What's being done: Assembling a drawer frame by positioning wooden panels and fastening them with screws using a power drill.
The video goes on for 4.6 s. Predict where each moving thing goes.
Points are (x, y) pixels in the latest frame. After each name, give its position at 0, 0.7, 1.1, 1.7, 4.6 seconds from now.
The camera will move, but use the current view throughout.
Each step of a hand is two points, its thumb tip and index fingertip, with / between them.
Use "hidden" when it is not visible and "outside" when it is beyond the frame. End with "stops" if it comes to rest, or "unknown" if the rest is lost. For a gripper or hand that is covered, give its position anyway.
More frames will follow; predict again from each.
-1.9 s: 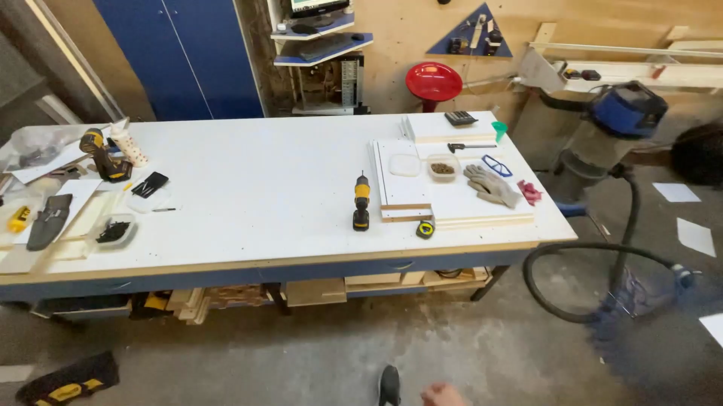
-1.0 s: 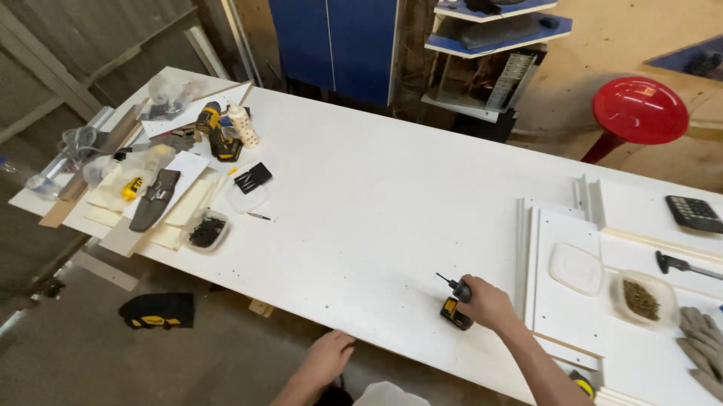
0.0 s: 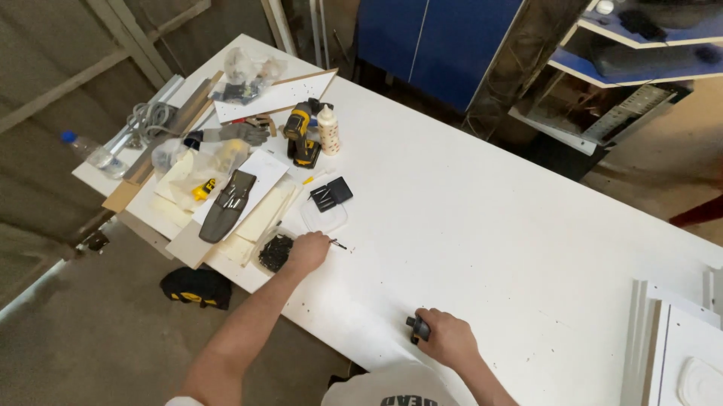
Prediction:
yellow and black cordless drill: (419, 328) (420, 323) (419, 318) (418, 318) outside
long screwdriver bit: (339, 245) (339, 245) (389, 283) (405, 303) (660, 390)
clear plastic lid: (702, 386) (702, 386) (702, 386) (702, 386) outside
left hand: (321, 246)/(322, 249) (333, 246)/(331, 247) (385, 285)/(381, 286) (384, 290)/(385, 300) outside
right hand: (424, 337)/(419, 321) (424, 334)/(422, 315) (423, 331)/(422, 310) (420, 332)/(421, 310) outside

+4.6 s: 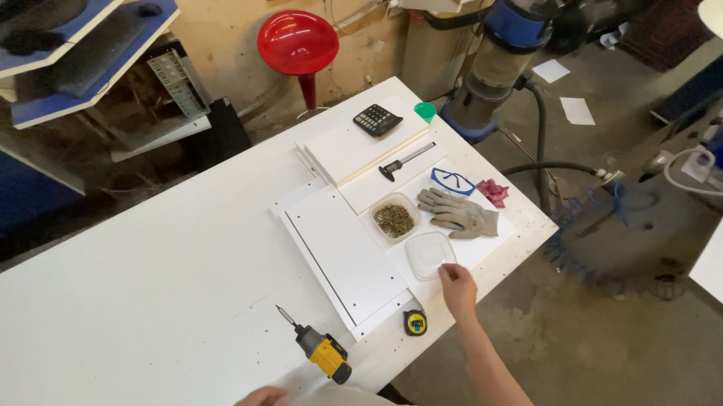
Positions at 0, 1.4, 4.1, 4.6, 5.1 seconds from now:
long white panel with holes: (345, 254) (296, 209) (149, 326) (141, 321) (141, 321)
left hand: (286, 399)/(286, 390) (262, 213)/(253, 235) (150, 332)/(152, 306) (235, 399)/(229, 355) outside
right hand: (442, 269)/(443, 267) (347, 246)/(348, 229) unknown

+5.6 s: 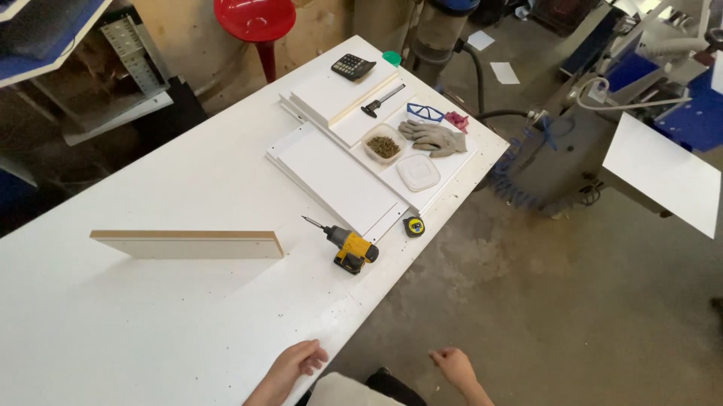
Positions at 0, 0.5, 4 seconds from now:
short white panel: (336, 180) (334, 177) (93, 346)
left hand: (317, 339)/(326, 356) (345, 192)/(336, 197) (288, 335)/(286, 358)
right hand: (432, 351)/(439, 362) (372, 201)/(378, 191) (383, 217)/(392, 228)

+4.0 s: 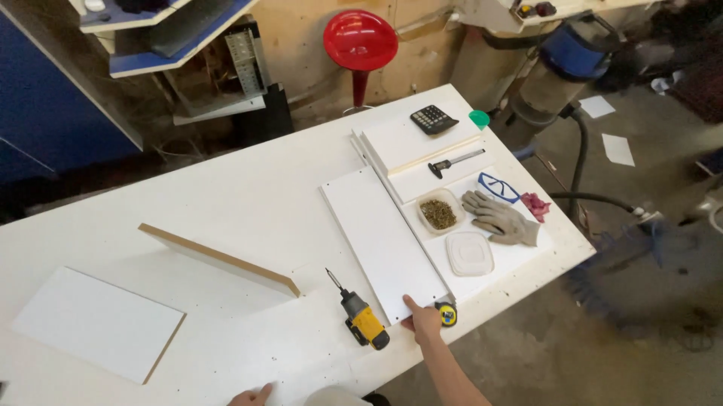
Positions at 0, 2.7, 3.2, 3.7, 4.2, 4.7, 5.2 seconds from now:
long white panel with holes: (381, 244) hidden hidden outside (271, 351) (271, 326) (268, 326)
right hand: (406, 295)/(413, 309) (447, 243)/(464, 233) (257, 280)/(262, 265) (255, 278)/(265, 275) (314, 342)/(318, 336) outside outside

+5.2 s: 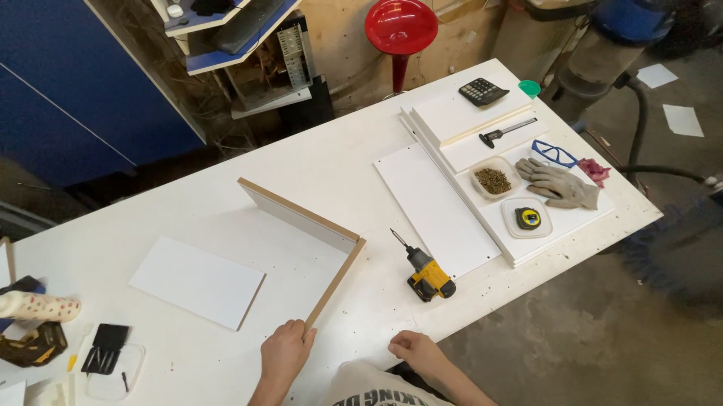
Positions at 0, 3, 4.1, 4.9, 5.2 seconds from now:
yellow and black cordless drill: (428, 274) (426, 310) (409, 316) (463, 341) (502, 374)
long screwdriver bit: (399, 238) (424, 266) (414, 266) (441, 293) (461, 320)
black screw: hidden hidden hidden (390, 277) (404, 247)
black screw: hidden hidden hidden (394, 282) (407, 250)
left hand: (312, 331)/(298, 343) outside outside (387, 285)/(388, 283) (400, 253)/(402, 254)
right hand: (390, 346)/(392, 350) (415, 302)/(426, 303) (399, 308)/(411, 308) (445, 347)/(450, 345) (477, 376)/(495, 379)

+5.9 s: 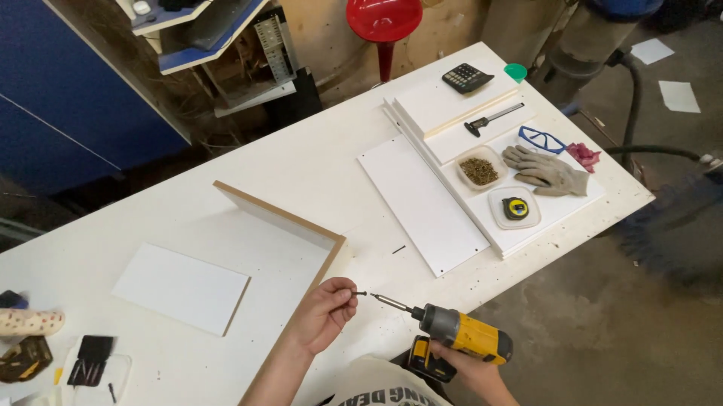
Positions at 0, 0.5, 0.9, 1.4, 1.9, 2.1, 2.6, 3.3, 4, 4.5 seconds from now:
yellow and black cordless drill: (461, 336) (396, 376) (394, 395) (422, 329) (421, 286) stops
long screwdriver bit: (391, 302) (333, 333) (335, 336) (402, 268) (408, 236) stops
long white panel with holes: (278, 219) (278, 219) (278, 219) (278, 219) (274, 210) (274, 208) (274, 203) (271, 200) stops
long white panel with holes: (320, 277) (320, 277) (320, 277) (320, 277) (320, 277) (320, 277) (304, 284) (304, 276) (297, 270) (296, 269)
black screw: (360, 293) (317, 316) (317, 318) (396, 242) (402, 219) stops
left hand: (349, 294)/(351, 287) (295, 315)/(295, 312) (293, 314)/(298, 313) (354, 268)/(352, 253) (282, 221)/(294, 224) (275, 216)/(284, 226) (286, 218)/(284, 221) (317, 239)/(326, 245) stops
right hand: (436, 341)/(444, 324) (374, 378)/(380, 375) (376, 392)/(387, 380) (405, 324)/(415, 319) (409, 287)/(414, 280) (419, 303)/(441, 284) (315, 261)/(348, 238) (309, 259)/(342, 241) (306, 256)/(338, 238) (303, 255)/(338, 238)

